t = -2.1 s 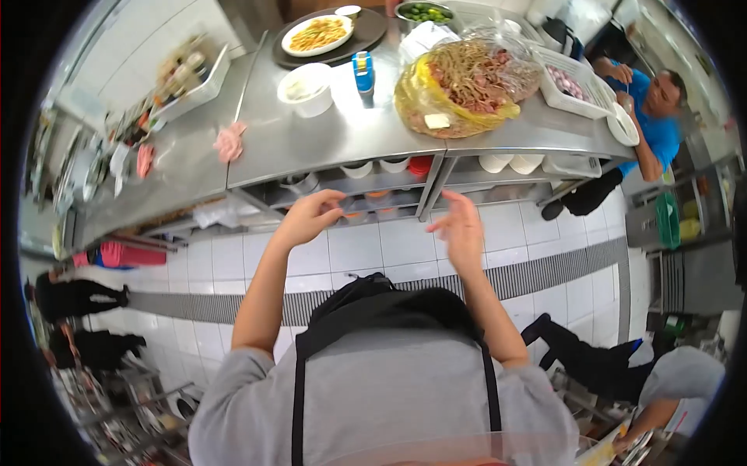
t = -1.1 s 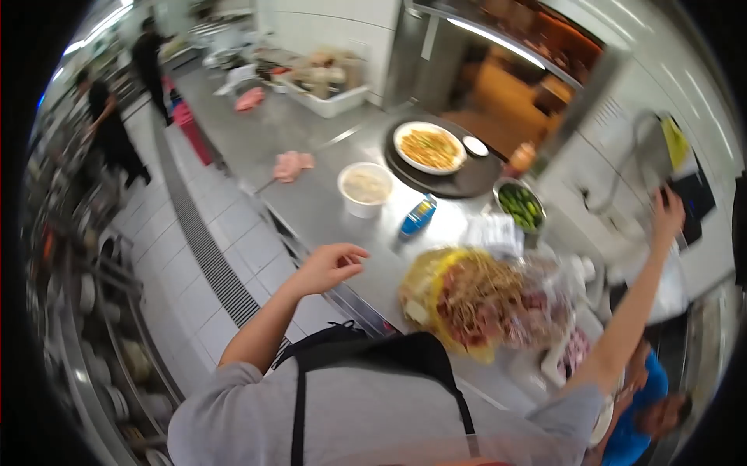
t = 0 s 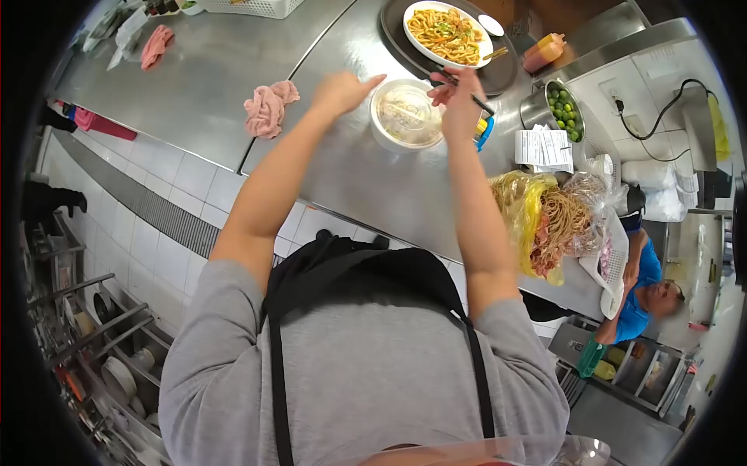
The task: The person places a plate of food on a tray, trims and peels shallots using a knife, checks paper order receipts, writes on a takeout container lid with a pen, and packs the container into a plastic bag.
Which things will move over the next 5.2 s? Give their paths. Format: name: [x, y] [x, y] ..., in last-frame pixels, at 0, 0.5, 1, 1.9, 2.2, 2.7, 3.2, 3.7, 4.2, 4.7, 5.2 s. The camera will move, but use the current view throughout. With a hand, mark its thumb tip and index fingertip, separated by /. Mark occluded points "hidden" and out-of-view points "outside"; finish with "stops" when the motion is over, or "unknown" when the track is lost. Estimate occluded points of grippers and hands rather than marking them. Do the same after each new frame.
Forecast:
black marker pen: [469, 96] [445, 139] [430, 140] [438, 145] [443, 145] [444, 146] [445, 148] [457, 150] [456, 151] [473, 153] [412, 158]
white lidded takeout container: [407, 114] [406, 151] stops
left hand: [383, 83]/[356, 101] [389, 125]/[377, 140] [389, 126]/[375, 144] [388, 127]/[369, 147] [389, 127]/[369, 148] [389, 127]/[369, 147] [388, 127]/[370, 147] [388, 129]/[374, 141] [388, 129]/[373, 142] [379, 121]/[368, 127] [358, 161]/[383, 103]
right hand: [471, 69]/[447, 71] [414, 113]/[423, 132] [406, 123]/[415, 144] [415, 128]/[424, 149] [421, 125]/[428, 148] [422, 127]/[433, 149] [425, 130]/[433, 151] [437, 131]/[443, 153] [436, 132]/[445, 154] [455, 125]/[455, 146] [403, 129]/[390, 149]

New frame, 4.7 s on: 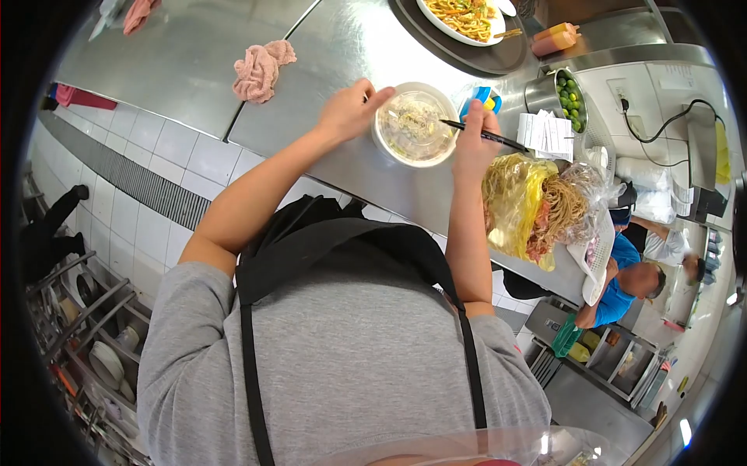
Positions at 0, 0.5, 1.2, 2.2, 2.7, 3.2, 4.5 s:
black marker pen: [484, 134] [436, 139] [493, 166] [480, 169] stops
translucent storage bin with calculator: hidden hidden hidden hidden [457, 230] [456, 246] [454, 251]
left hand: [389, 91]/[373, 95] [381, 139]/[404, 73] [385, 95]/[391, 89] [518, 275]/[532, 271] [516, 269]/[525, 275] [517, 272]/[516, 276] [506, 282]/[515, 276]
right hand: [470, 104]/[468, 126] [430, 106]/[409, 126] [486, 169]/[499, 157] [455, 277]/[457, 273] [457, 234]/[448, 226] [450, 261]/[443, 253] [442, 240]/[443, 239]

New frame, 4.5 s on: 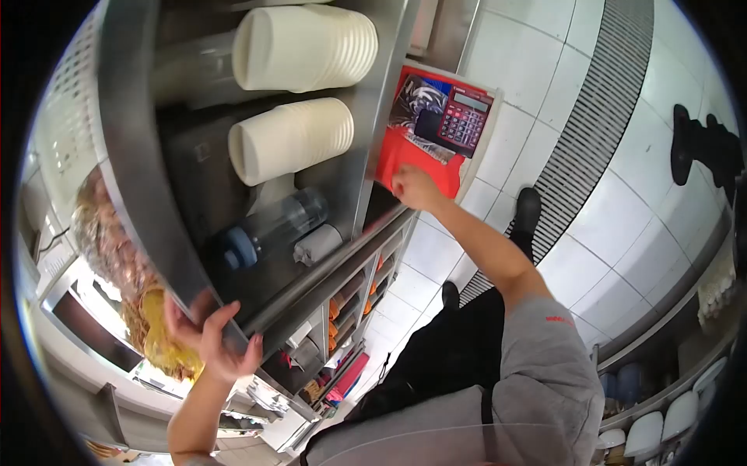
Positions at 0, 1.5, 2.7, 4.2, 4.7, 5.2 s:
white lidded takeout container: [235, 365] [235, 365] [235, 365] [235, 365] [218, 396] [281, 414]
red plastic bag: [418, 163] [233, 462] outside [277, 429] [261, 397] [250, 392]
left hand: [252, 333]/[228, 306] outside outside/[256, 460] outside/[258, 455] [240, 407]/[232, 391] [229, 440]/[227, 443]
right hand: [399, 190]/[398, 188] outside outside [238, 396]/[248, 393] [218, 402]/[221, 397] [253, 396]/[258, 394]

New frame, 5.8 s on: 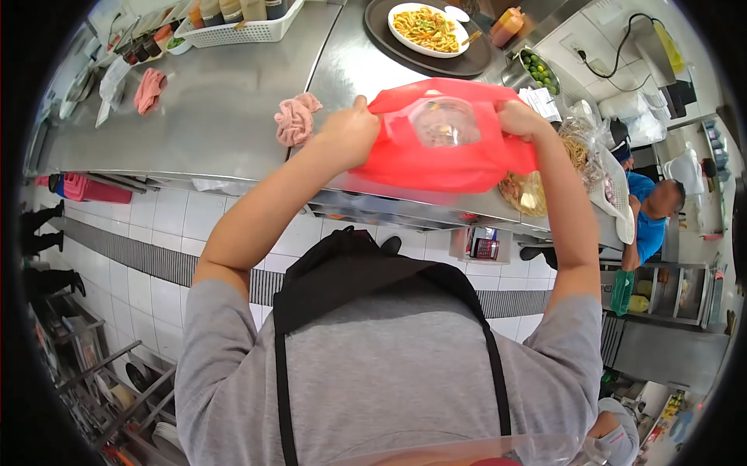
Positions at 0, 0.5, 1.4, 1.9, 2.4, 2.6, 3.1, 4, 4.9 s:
red plastic bag: [438, 140] [429, 119] [422, 116] stops
black-handled knife: hidden hidden hidden hidden hidden hidden hidden [629, 192] [653, 204]
left hand: [352, 142]/[359, 130] [366, 102]/[372, 70] [599, 267]/[616, 259] [601, 331]/[616, 327] unknown
right hand: [480, 122]/[476, 122] [644, 405]/[691, 375] outside outside unknown

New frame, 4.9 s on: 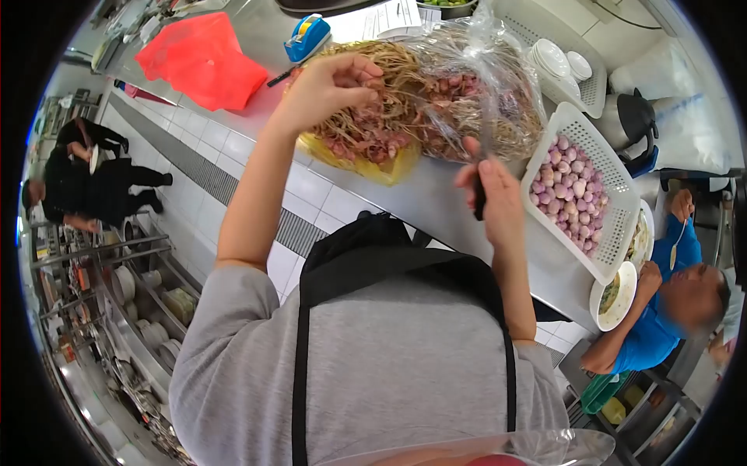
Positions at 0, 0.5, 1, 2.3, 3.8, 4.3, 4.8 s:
black-handled knife: [482, 169] [345, 145] [335, 144] [383, 123] [337, 115] [338, 106] [344, 110]
small purple shallot: [371, 84] [336, 91] [326, 95] [313, 76] [339, 76] [330, 70] [333, 67]
left hand: [372, 93]/[381, 73] [326, 91]/[336, 80] [323, 103]/[326, 91] [298, 77]/[317, 63] [325, 81]/[338, 66] [321, 74]/[333, 62] [325, 71]/[337, 61]
right hand: [488, 162]/[470, 143] [343, 122]/[354, 98] [338, 117]/[341, 99] [363, 96]/[369, 104] [340, 90]/[344, 94] [333, 91]/[347, 65] [339, 92]/[348, 68]

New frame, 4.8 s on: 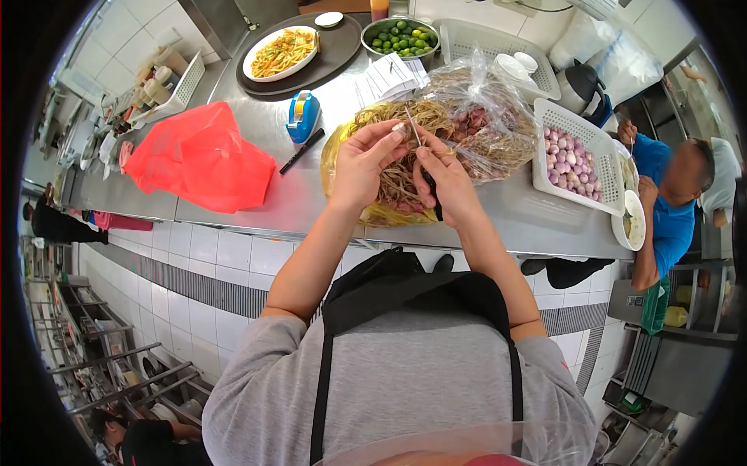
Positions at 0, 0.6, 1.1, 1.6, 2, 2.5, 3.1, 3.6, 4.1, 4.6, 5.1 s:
black-handled knife: [425, 164] [426, 169] [430, 173] [424, 174] [422, 174] [425, 178] [427, 174] [434, 169] [438, 155] hidden hidden
small purple shallot: [399, 129] [405, 130] [401, 136] [394, 134] [393, 135] [398, 135] [399, 139] [395, 133] [371, 134] [340, 151] [352, 127]
left hand: [395, 134]/[399, 124] [400, 133]/[404, 121] [393, 135]/[402, 124] [397, 134]/[395, 120] [393, 139]/[393, 125] [400, 144]/[397, 125] [392, 137]/[399, 124] [384, 133]/[393, 124] [362, 135]/[372, 122] [337, 148]/[345, 128] [351, 128]/[359, 107]
right hand: [421, 149]/[411, 128] [423, 155]/[414, 129] [428, 155]/[413, 134] [423, 156]/[412, 133] [419, 158]/[412, 133] [424, 161]/[409, 139] [428, 157]/[413, 135] [433, 150]/[420, 131] [434, 140]/[417, 122] [481, 164]/[461, 146] [512, 137]/[505, 121]

